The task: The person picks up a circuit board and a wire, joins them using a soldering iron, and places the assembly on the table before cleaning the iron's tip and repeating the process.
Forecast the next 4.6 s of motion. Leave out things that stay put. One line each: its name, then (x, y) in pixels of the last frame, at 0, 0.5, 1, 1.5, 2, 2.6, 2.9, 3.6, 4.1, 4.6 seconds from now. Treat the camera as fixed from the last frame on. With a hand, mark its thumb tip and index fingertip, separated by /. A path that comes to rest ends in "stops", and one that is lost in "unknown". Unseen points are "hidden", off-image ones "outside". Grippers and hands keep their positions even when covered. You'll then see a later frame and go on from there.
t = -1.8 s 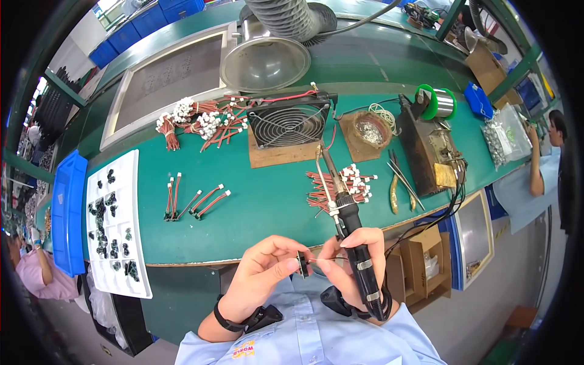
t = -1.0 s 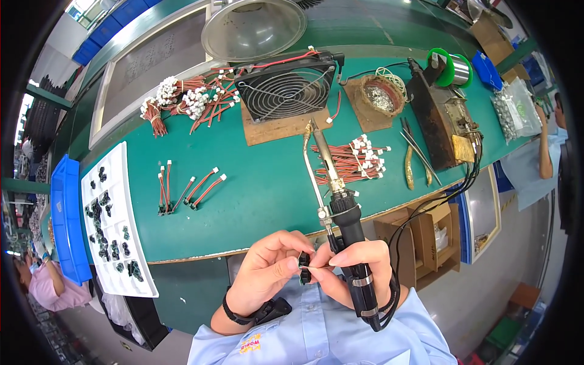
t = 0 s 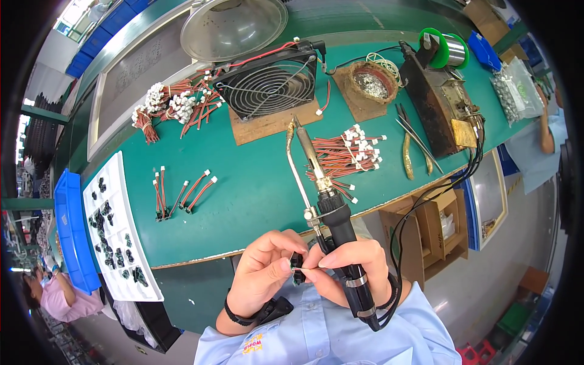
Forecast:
black soldering iron with solder feed tube: (339, 220) (339, 220) (337, 219) (336, 222) (337, 221) (335, 213) (334, 213) (365, 191) (375, 183) (377, 214)
small green circuit board: (297, 268) (299, 268) (300, 269) (302, 272) (302, 273) (304, 272) (304, 266) (301, 254) (299, 244) (280, 206)
red and black wire with white connector: (315, 268) (316, 268) (319, 268) (318, 272) (319, 273) (329, 263) (328, 264) (335, 243) (329, 235) (310, 185)
left hand: (286, 264)/(299, 250) (288, 264)/(299, 251) (289, 265)/(299, 252) (290, 267)/(301, 255) (291, 269)/(298, 256) (299, 271)/(297, 257) unknown
right hand: (307, 272)/(328, 255) (307, 271)/(331, 255) (310, 273)/(331, 254) (311, 276)/(332, 258) (314, 275)/(332, 257) (320, 273)/(335, 245) (319, 273)/(334, 246) (330, 251)/(353, 221) (334, 238)/(360, 213) (361, 253)/(390, 205)

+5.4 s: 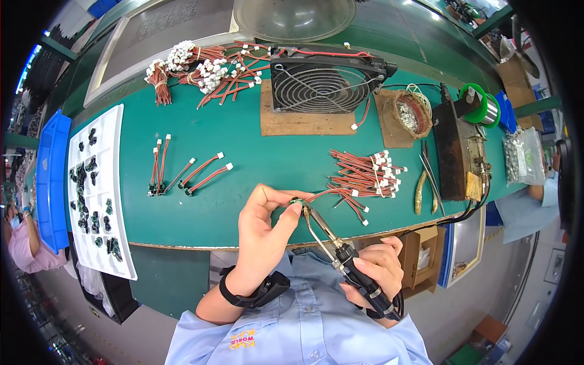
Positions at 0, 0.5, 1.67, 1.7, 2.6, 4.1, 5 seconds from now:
black soldering iron with solder feed tube: (349, 262) hidden (420, 198) (417, 187) hidden (360, 183) (413, 203)
small green circuit board: (298, 204) (300, 204) (295, 206) (295, 205) (295, 205) (283, 225) (294, 252)
red and black wire with white connector: (330, 192) (331, 191) (328, 192) (327, 192) (330, 193) (320, 201) (329, 222)
left hand: (299, 206)/(291, 202) (297, 205)/(292, 203) (291, 201)/(285, 202) (291, 201)/(285, 202) (293, 203)/(288, 203) (273, 221)/(269, 214) (284, 257)/(277, 235)

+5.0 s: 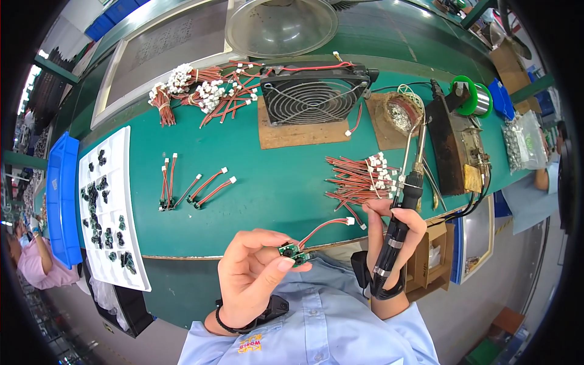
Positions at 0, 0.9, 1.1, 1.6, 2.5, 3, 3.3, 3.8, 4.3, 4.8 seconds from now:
black soldering iron with solder feed tube: (409, 201) (361, 286) (361, 286) (360, 286) (423, 195) (364, 280) (363, 280) (362, 280) (372, 279) (420, 193)
small green circuit board: (294, 254) (292, 238) (291, 239) (291, 238) (292, 237) (295, 231) (295, 232) (296, 232) (296, 232) (295, 237)
red and black wire with white connector: (325, 224) (324, 207) (323, 208) (323, 209) (324, 211) (325, 207) (325, 207) (326, 208) (325, 208) (328, 216)
left hand: (285, 259)/(278, 239) (291, 243)/(281, 232) (291, 244)/(282, 232) (292, 244)/(284, 232) (288, 232)/(285, 222) (294, 232)/(288, 220) unknown
right hand: (365, 212)/(394, 207) (351, 315)/(366, 285) (350, 310)/(361, 287) (350, 313)/(363, 288) (411, 203)/(428, 178) (355, 309)/(364, 285) (354, 310)/(364, 283) (354, 308)/(361, 286) (367, 301)/(380, 275) (412, 202)/(428, 179)

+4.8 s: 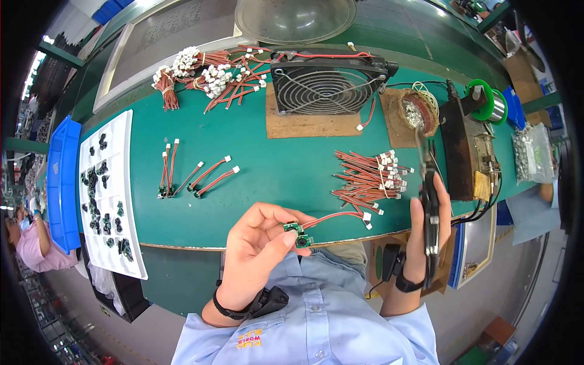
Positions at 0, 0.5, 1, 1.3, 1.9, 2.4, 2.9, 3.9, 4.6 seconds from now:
black soldering iron with solder feed tube: (429, 196) (369, 287) (366, 286) (380, 278) (396, 202) (388, 194) (400, 218) (379, 236) (385, 232)
small green circuit board: (298, 235) (299, 231) (299, 231) (299, 232) (259, 226) (257, 229) (327, 267) (327, 261) hidden
red and black wire with white connector: (335, 214) (337, 210) (337, 211) (336, 210) (291, 199) (289, 201) (340, 280) (341, 274) hidden
red and black wire with white connector: hidden hidden hidden hidden hidden (360, 199) (354, 242) (346, 251) (353, 259)
left hand: (293, 231)/(293, 220) (297, 231)/(295, 218) (298, 232)/(295, 220) (296, 230)/(294, 218) (253, 224)/(252, 213) (250, 226)/(248, 213) (317, 262)/(325, 239) (328, 261)/(328, 254) (329, 265)/(335, 257)
right hand: (420, 204)/(438, 182) (360, 317)/(370, 290) (357, 320)/(369, 289) (367, 305)/(384, 277) (380, 210)/(388, 200) (364, 205)/(370, 198) (358, 245)/(387, 236) (354, 270)/(356, 255) (351, 257)/(382, 246)

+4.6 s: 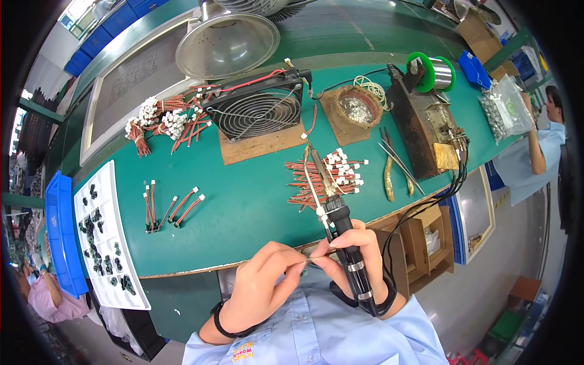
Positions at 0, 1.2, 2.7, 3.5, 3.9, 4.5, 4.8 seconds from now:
black soldering iron with solder feed tube: (341, 226) (332, 220) (307, 224) stops
small green circuit board: hidden (279, 255) (273, 263) stops
red and black wire with white connector: hidden (296, 251) (280, 261) stops
red and black wire with white connector: (317, 257) (308, 267) (297, 276) (296, 276) (299, 275) stops
left hand: (298, 267)/(299, 259) (265, 253)/(276, 236) (260, 258)/(275, 242) (260, 260)/(270, 247) stops
right hand: (316, 257)/(337, 240) (305, 264)/(327, 242) (284, 279)/(304, 261) (285, 278)/(302, 259) (286, 278)/(303, 255) (290, 276)/(304, 249) (291, 276)/(303, 246)

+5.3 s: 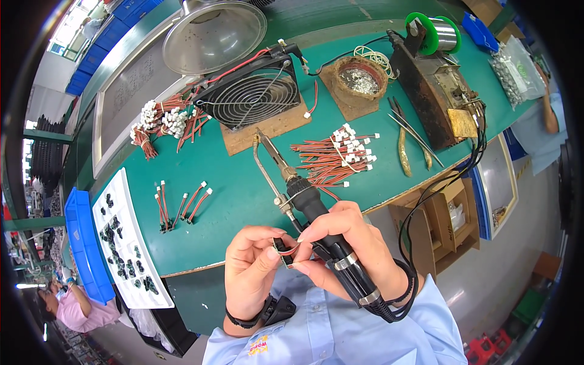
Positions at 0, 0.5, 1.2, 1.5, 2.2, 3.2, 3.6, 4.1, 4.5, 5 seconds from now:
black soldering iron with solder feed tube: (311, 206) (308, 210) (325, 200) (376, 202) (343, 260) (347, 262) (352, 263) (401, 152) (358, 175) (343, 170)
small green circuit board: (284, 253) (285, 254) (287, 251) (262, 232) (260, 211) (261, 211) (255, 212) (246, 241) (186, 220) (182, 222)
red and black wire with white connector: (292, 251) (293, 255) (301, 229) (271, 213) (260, 197) (262, 196) (256, 196) (261, 215) (196, 198) (181, 201)
red and black wire with white connector: (311, 261) (312, 262) (319, 249) (307, 216) (291, 190) (294, 189) (288, 187) (303, 228) (211, 204) (195, 201)
left hand: (272, 252)/(275, 235) (272, 255)/(276, 234) (283, 258)/(280, 243) (263, 233)/(260, 226) (265, 213)/(254, 215) (266, 216)/(254, 215) (260, 215)/(250, 217) (243, 241)/(244, 237) (191, 225)/(187, 222) (161, 256)/(153, 255)
right hand: (300, 262)/(309, 234) (306, 263)/(304, 241) (312, 254)/(315, 231) (329, 256)/(350, 215) (342, 281)/(340, 259) (344, 281)/(343, 261) (348, 279)/(352, 255) (385, 153)/(394, 127) (341, 196)/(342, 184) (331, 187)/(329, 181)

